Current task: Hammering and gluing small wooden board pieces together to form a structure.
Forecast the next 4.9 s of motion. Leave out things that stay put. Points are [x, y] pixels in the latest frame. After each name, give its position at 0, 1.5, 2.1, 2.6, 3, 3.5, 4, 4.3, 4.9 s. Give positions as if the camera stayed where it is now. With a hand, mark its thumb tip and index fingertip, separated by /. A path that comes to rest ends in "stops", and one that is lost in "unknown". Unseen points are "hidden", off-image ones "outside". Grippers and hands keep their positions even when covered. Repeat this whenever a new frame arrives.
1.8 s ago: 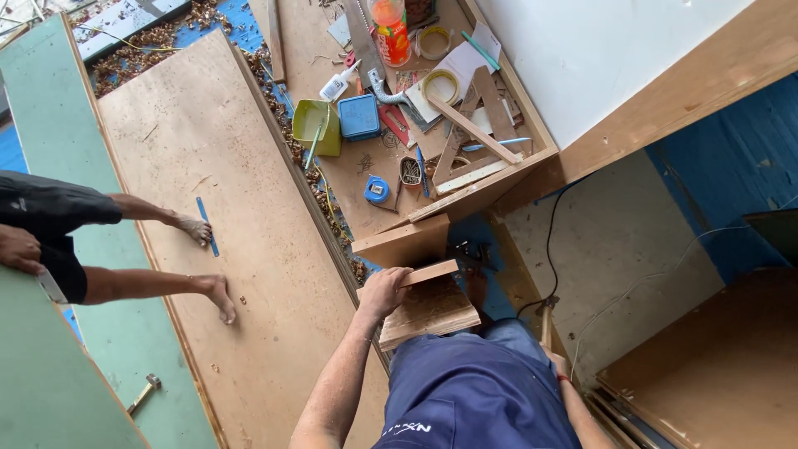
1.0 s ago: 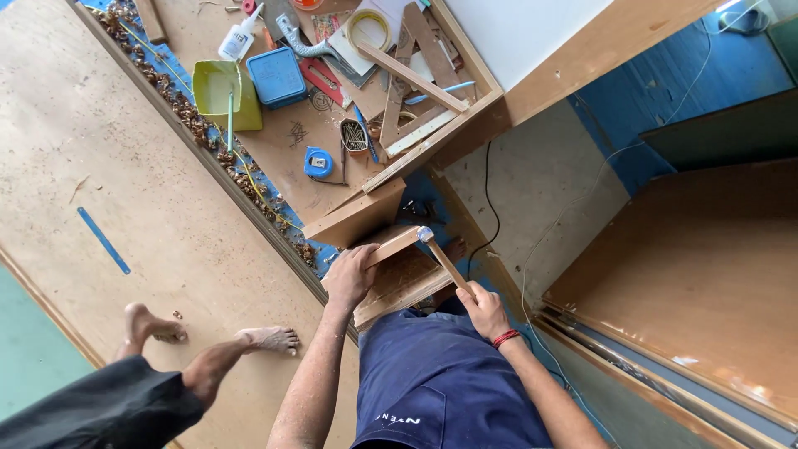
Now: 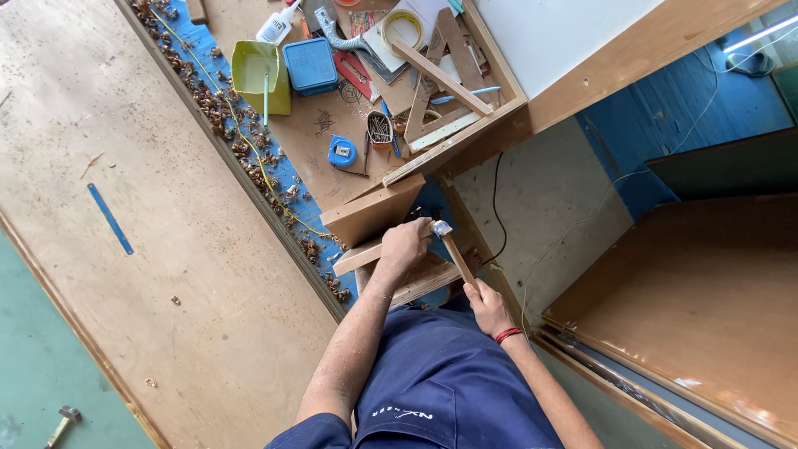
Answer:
wooden-handled hammer with bluish head: [456, 257] [463, 258] [459, 260] [458, 259] [459, 262] [458, 261] [439, 275] [426, 276] [426, 276]
left hand: [428, 238]/[431, 220] [323, 112]/[320, 117] [343, 225]/[343, 215] [383, 251]/[393, 246] [384, 252]/[395, 246] [386, 252]/[396, 246] [389, 254]/[392, 239] stops
right hand: [467, 285]/[469, 295] [470, 283]/[469, 289] [467, 284]/[468, 287] [466, 286]/[471, 294] [466, 288]/[470, 295] [465, 288]/[467, 291] [456, 301]/[459, 302] [446, 304]/[448, 299] [445, 302]/[452, 303]

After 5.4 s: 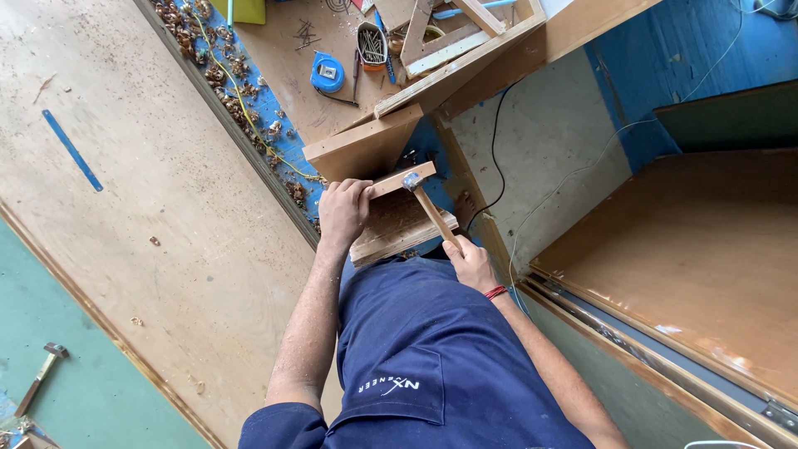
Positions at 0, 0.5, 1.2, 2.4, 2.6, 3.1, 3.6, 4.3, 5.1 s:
wooden-handled hammer with bluish head: [431, 212] [428, 208] [431, 223] [414, 214] [438, 228] [439, 223] [431, 208] [440, 226] [428, 202]

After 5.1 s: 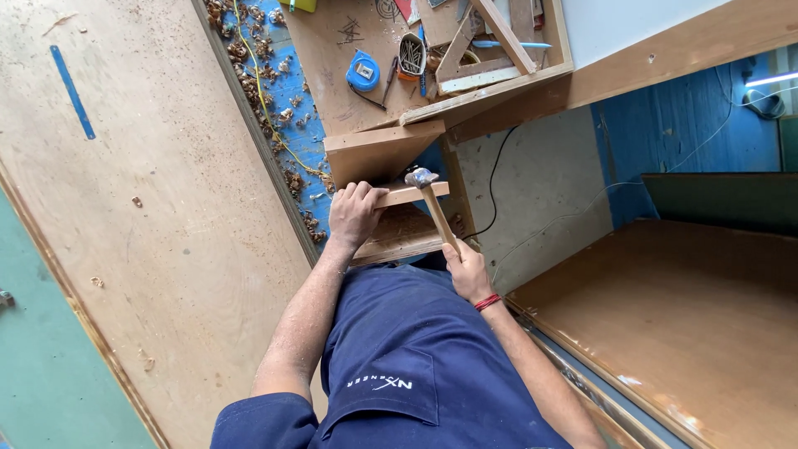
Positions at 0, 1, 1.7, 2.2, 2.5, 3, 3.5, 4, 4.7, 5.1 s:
wooden-handled hammer with bluish head: [438, 215] [444, 224] [449, 225] [450, 223] [449, 223] [451, 227] [451, 223] [454, 212] stops
small wooden board with edge strip: [393, 196] [391, 198] [388, 192] [389, 190] [390, 188] [390, 188] [390, 188] [386, 181] stops
left hand: [381, 204]/[382, 194] [394, 205]/[405, 186] [354, 210]/[352, 192] [340, 210]/[335, 192] [334, 175]/[325, 170] [343, 43]/[336, 39] [310, 137]/[313, 130] [342, 181]/[346, 174] [343, 187]/[353, 178] [341, 187]/[351, 179]
right hand: [446, 246]/[446, 251] [451, 255]/[451, 269] [455, 254]/[455, 266] [455, 252]/[456, 265] [455, 253]/[456, 263] [458, 253]/[459, 262] [456, 250]/[457, 259] [459, 243]/[463, 257] stops

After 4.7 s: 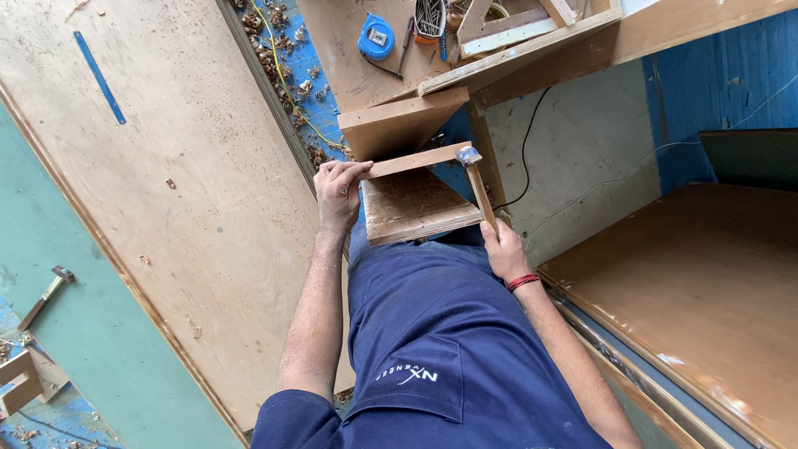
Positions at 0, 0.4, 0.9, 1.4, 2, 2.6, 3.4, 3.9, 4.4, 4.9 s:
wooden-handled hammer with bluish head: [480, 192] [481, 192] [482, 190] [480, 189] [410, 196] [413, 195] [432, 194] [431, 193] [405, 194] [404, 196]
left hand: [361, 173]/[370, 163] [358, 173]/[369, 164] [359, 171]/[369, 163] [362, 173]/[363, 154] [360, 178]/[355, 151] [361, 178]/[358, 152] [360, 188]/[355, 170] stops
right hand: [484, 222]/[489, 235] [484, 222]/[490, 236] [485, 222]/[489, 235] [486, 224]/[488, 236] [436, 222]/[443, 226] [434, 223]/[442, 227] [450, 224]/[452, 223] [451, 227]/[453, 230] [431, 221]/[440, 225] [430, 221]/[445, 229]

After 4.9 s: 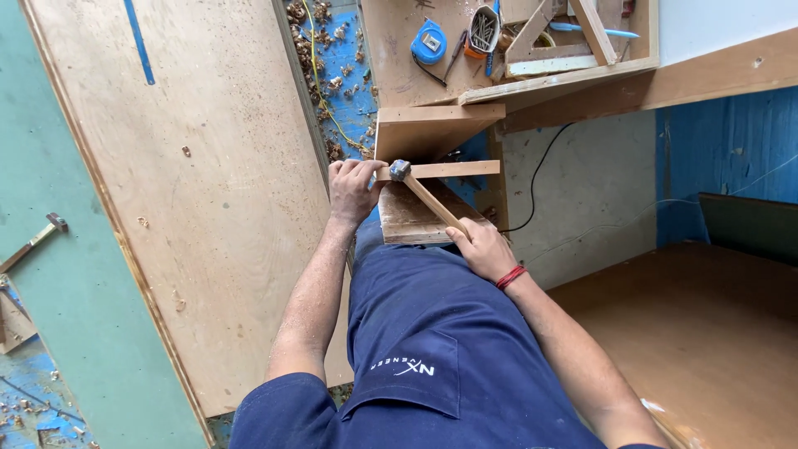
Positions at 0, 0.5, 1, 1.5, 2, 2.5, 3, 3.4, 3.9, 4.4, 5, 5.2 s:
wooden-handled hammer with bluish head: [428, 200] [435, 195] [432, 200] [447, 208] [433, 201] [453, 226] [465, 224] [432, 200] [436, 198] [460, 211] [474, 215] [470, 217]
small wooden board with edge strip: [434, 171] [433, 171] [434, 171] [432, 173] [430, 176] [430, 179] [426, 181] [427, 182] [427, 179] [426, 181] [425, 168] [417, 172]
left hand: [387, 179]/[383, 166] [385, 179]/[382, 165] [387, 180]/[382, 166] [384, 181]/[382, 167] [381, 184]/[385, 163] [379, 187]/[380, 173] [371, 187]/[382, 177] [370, 186]/[382, 176] [378, 185]/[381, 175] [382, 185]/[398, 173] [437, 159]/[435, 149] [441, 82]/[440, 76]
right hand: [449, 228]/[460, 240] [455, 225]/[465, 237] [455, 227]/[463, 233] [453, 232]/[458, 235] [447, 229]/[456, 242] [456, 241]/[458, 239] [461, 241]/[464, 241] [452, 228]/[459, 235] [455, 228]/[464, 238] [473, 244]/[475, 249] [478, 248]/[477, 260] [473, 250]/[474, 265]

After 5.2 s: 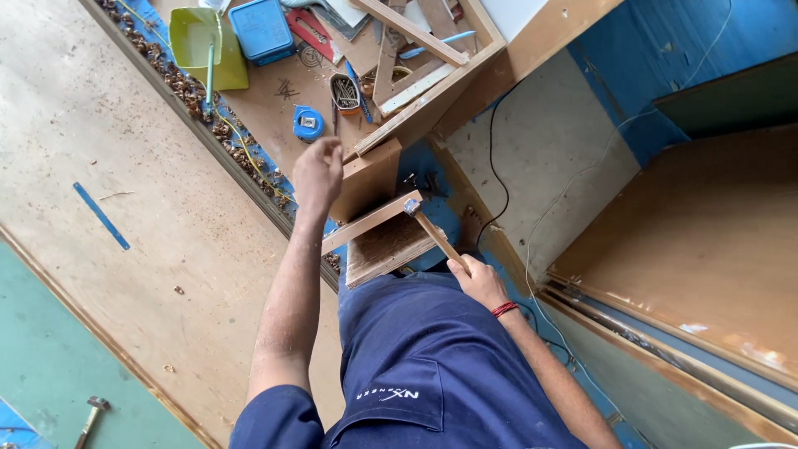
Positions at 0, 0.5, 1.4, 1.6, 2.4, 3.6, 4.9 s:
wooden-handled hammer with bluish head: [435, 234] [433, 238] [480, 232] [477, 239] [460, 234] [469, 255] [440, 235]
dark metal nail punch: [334, 118] [333, 110] [399, 196] [400, 195] [399, 193] [406, 203] hidden
left hand: [341, 149]/[339, 144] [336, 115]/[322, 121] [397, 202]/[404, 194] [393, 200]/[404, 190] [387, 202]/[403, 188] [394, 202]/[409, 196] [393, 205]/[407, 198]
right hand: [450, 261]/[462, 272] [448, 266]/[456, 277] [482, 265]/[481, 282] [482, 272]/[481, 289] [470, 272]/[469, 286] [473, 281]/[473, 273] [466, 271]/[475, 277]

